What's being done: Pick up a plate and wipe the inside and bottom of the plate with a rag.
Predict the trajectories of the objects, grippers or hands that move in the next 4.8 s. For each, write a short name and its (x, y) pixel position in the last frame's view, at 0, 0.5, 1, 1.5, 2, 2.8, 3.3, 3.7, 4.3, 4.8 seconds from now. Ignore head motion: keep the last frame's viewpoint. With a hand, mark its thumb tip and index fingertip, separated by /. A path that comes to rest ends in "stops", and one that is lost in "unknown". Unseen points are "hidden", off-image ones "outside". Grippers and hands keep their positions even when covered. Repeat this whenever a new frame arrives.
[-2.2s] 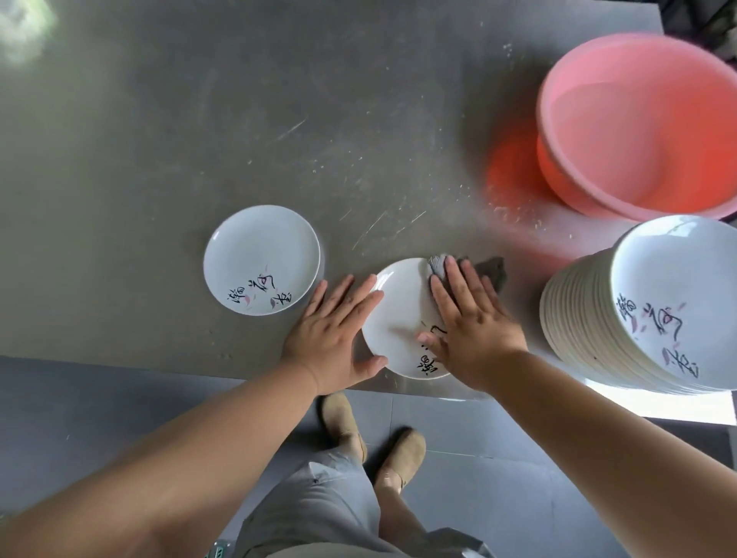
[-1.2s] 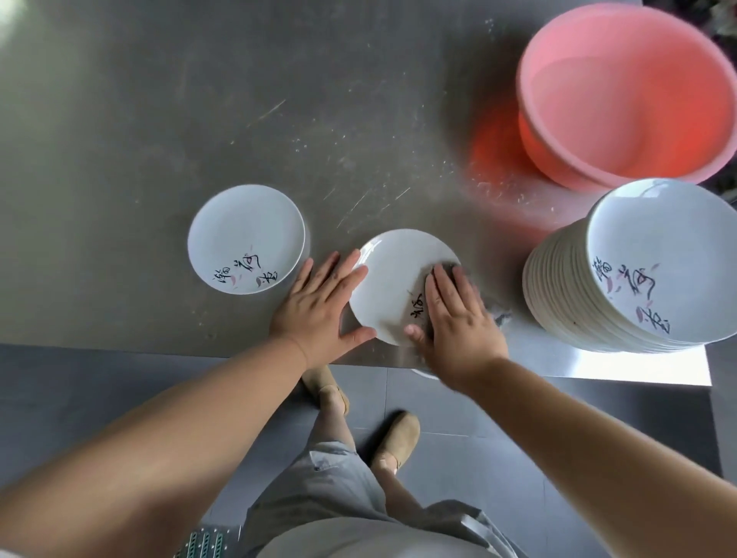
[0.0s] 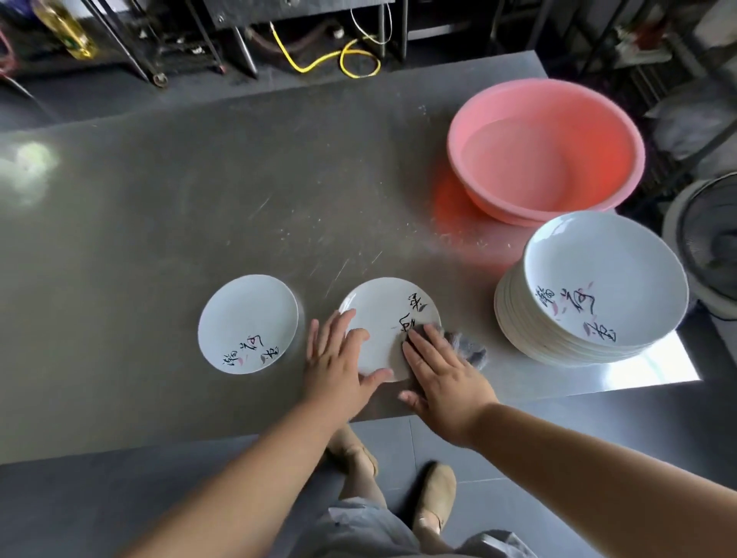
white plate with calligraphy: (388, 327) (388, 323) (381, 323) (391, 328) (391, 323) (392, 326) (366, 271) (348, 198) (479, 183) (452, 219)
gray rag: (458, 349) (444, 353) (425, 336) (431, 333) (431, 333) (456, 361) (431, 313) (369, 212) (576, 232) (504, 253)
left hand: (388, 369)/(366, 337) (389, 371)/(376, 330) (398, 375)/(377, 337) (393, 380)/(375, 346) (403, 380)/(382, 345) (335, 310)/(355, 343) (312, 261)/(312, 249) (303, 195)/(313, 152) (413, 192)/(407, 109) (353, 229)/(343, 111)
right hand: (401, 390)/(412, 345) (394, 398)/(405, 351) (400, 379)/(406, 336) (402, 378)/(414, 332) (417, 363)/(417, 326) (436, 320)/(441, 336) (443, 241)/(423, 243) (380, 208)/(362, 135) (443, 339)/(463, 149) (484, 266)/(493, 82)

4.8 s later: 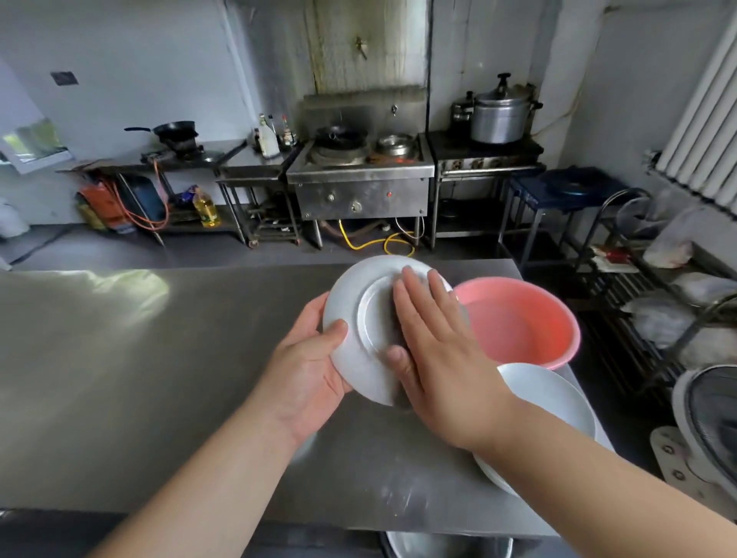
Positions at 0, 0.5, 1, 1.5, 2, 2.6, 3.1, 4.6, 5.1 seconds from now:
white plate with calligraphy: (387, 329) (348, 328) (299, 276) (277, 284) (260, 288) (276, 274) (291, 279) (421, 312) (554, 373)
gray rag: (403, 343) (365, 332) (335, 276) (316, 282) (293, 279) (304, 312) (303, 309) (466, 333) (692, 435)
left hand: (350, 325)/(355, 291) (311, 309)/(326, 278) (249, 274)/(268, 242) (229, 285)/(246, 254) (220, 270)/(255, 262) (248, 271)/(289, 266) (248, 274)/(278, 262) (392, 306)/(417, 301) (532, 349)/(536, 338)
right hand: (392, 344)/(401, 288) (341, 273)/(341, 238) (333, 237)/(355, 198) (307, 250)/(328, 214) (281, 258)/(290, 218) (294, 289)/(331, 251) (289, 294)/(332, 251) (476, 292)/(463, 275) (637, 361)/(629, 399)

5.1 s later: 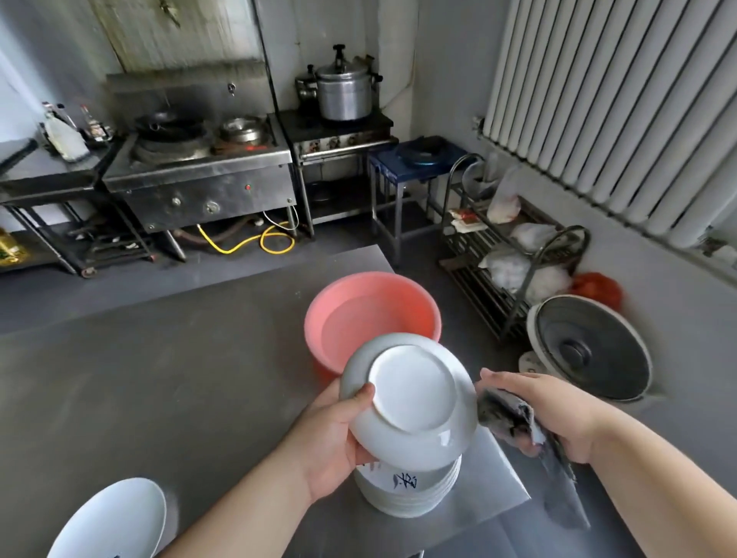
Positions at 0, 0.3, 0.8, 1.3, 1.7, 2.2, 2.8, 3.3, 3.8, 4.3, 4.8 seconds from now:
white plate with calligraphy: (409, 400) (414, 370) (406, 429) (405, 431) (410, 426) stops
white plate with calligraphy: (111, 525) (111, 525) (111, 525) (111, 525) (111, 525) (119, 540) (154, 520) (260, 503) (251, 514) (253, 514) (261, 507)
gray rag: (530, 443) (496, 405) (475, 432) (468, 407) (371, 400) (176, 516) (198, 542) (305, 524) (258, 480) (267, 478) (271, 484)
left hand: (378, 387)/(384, 366) (341, 345)/(391, 349) (369, 416)/(347, 393) (379, 422)/(346, 389) (249, 440)/(241, 420) outside outside/(83, 526) (204, 548)/(203, 499) (218, 557)/(206, 506) (226, 557)/(208, 504) outside/(209, 503)
right hand: (475, 374)/(477, 412) (474, 348)/(459, 373) (456, 412)/(442, 392) (460, 392)/(455, 388) (356, 376)/(359, 377) (163, 490)/(175, 490) (185, 507)/(202, 491) (288, 492)/(303, 482) (240, 478)/(258, 447) (225, 523)/(255, 472) (262, 506)/(258, 475)

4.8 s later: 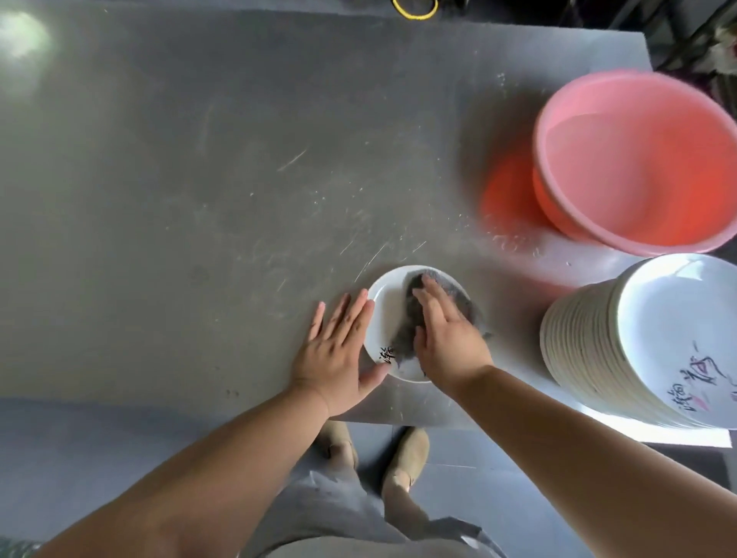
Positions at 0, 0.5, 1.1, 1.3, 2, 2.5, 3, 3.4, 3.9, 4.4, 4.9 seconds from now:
white plate with calligraphy: (408, 323) (414, 327) (402, 332) (411, 328) (411, 321) (405, 313) (393, 303) (397, 312) (402, 312) (396, 323) (401, 315)
gray rag: (435, 311) (475, 313) (437, 296) (472, 307) (469, 313) (469, 320) (454, 319) (446, 329) (452, 330) (446, 340) (445, 337)
left hand: (382, 361)/(366, 301) (380, 360)/(368, 303) (382, 358)/(367, 302) (384, 359)/(366, 303) (385, 357)/(366, 301) (397, 364)/(356, 315) (403, 360)/(354, 331) (385, 356)/(368, 323) (388, 347)/(385, 301) (404, 385)/(385, 347) (403, 382)/(391, 344)
right hand: (423, 329)/(419, 295) (429, 352)/(435, 296) (383, 335)/(393, 278) (423, 348)/(439, 294) (432, 348)/(441, 300) (434, 360)/(446, 310) (427, 356)/(435, 308) (426, 365)/(430, 315) (419, 368)/(425, 315) (426, 370)/(433, 316) (427, 366)/(430, 316)

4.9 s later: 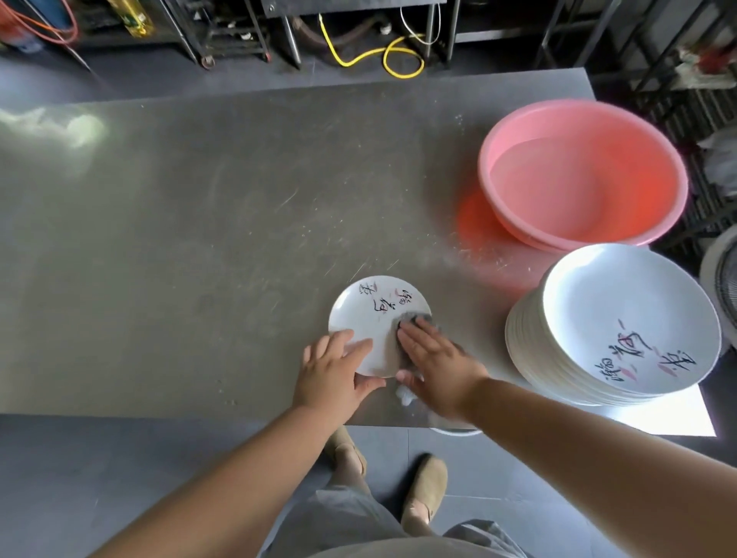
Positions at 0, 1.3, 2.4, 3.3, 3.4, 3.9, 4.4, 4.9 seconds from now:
white plate with calligraphy: (380, 326) (387, 324) (366, 237) (510, 188) (544, 202) (698, 375) (669, 330) (659, 239)
gray rag: (415, 339) (423, 374) (477, 283) (601, 306) (668, 328) hidden outside outside
left hand: (380, 383)/(369, 350) (374, 374)/(370, 362) (301, 245)/(311, 202) (377, 243)/(379, 94) (420, 272)/(421, 132) unknown
right hand: (398, 366)/(402, 323) (424, 355)/(424, 364) (505, 213)/(480, 201) outside/(497, 245) outside/(470, 223) unknown

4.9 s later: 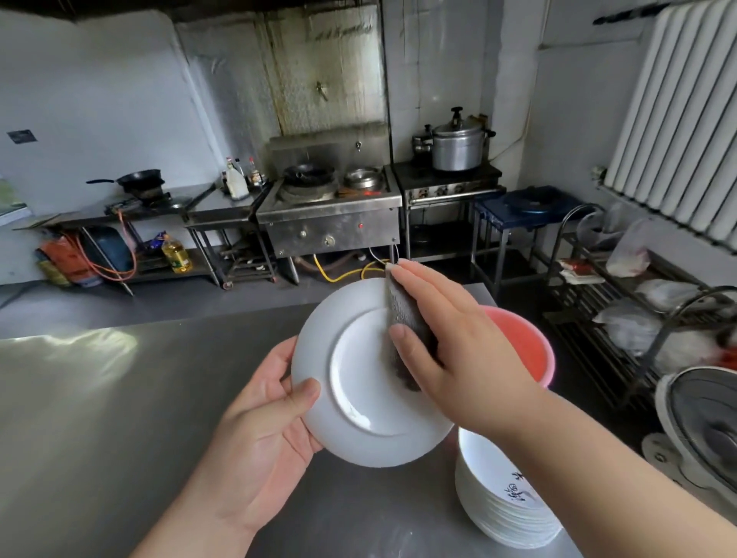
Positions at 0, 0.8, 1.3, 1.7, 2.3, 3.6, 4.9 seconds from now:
white plate with calligraphy: (375, 372) (360, 341) (363, 358) (343, 362) (352, 361) (334, 352) (294, 448)
gray rag: (407, 322) (414, 338) (424, 315) (386, 379) (406, 324) (365, 373) (344, 482)
left hand: (321, 387)/(332, 334) (315, 369)/(310, 319) (314, 356)/(344, 327) (306, 362)/(350, 342) (305, 344)/(342, 326) (297, 354)/(323, 334) (265, 440)/(285, 436)
right hand: (399, 324)/(402, 265) (399, 336)/(427, 282) (414, 328)/(407, 274) (379, 385)/(409, 324) (402, 323)/(396, 287) (355, 390)/(390, 332) (369, 449)/(353, 466)

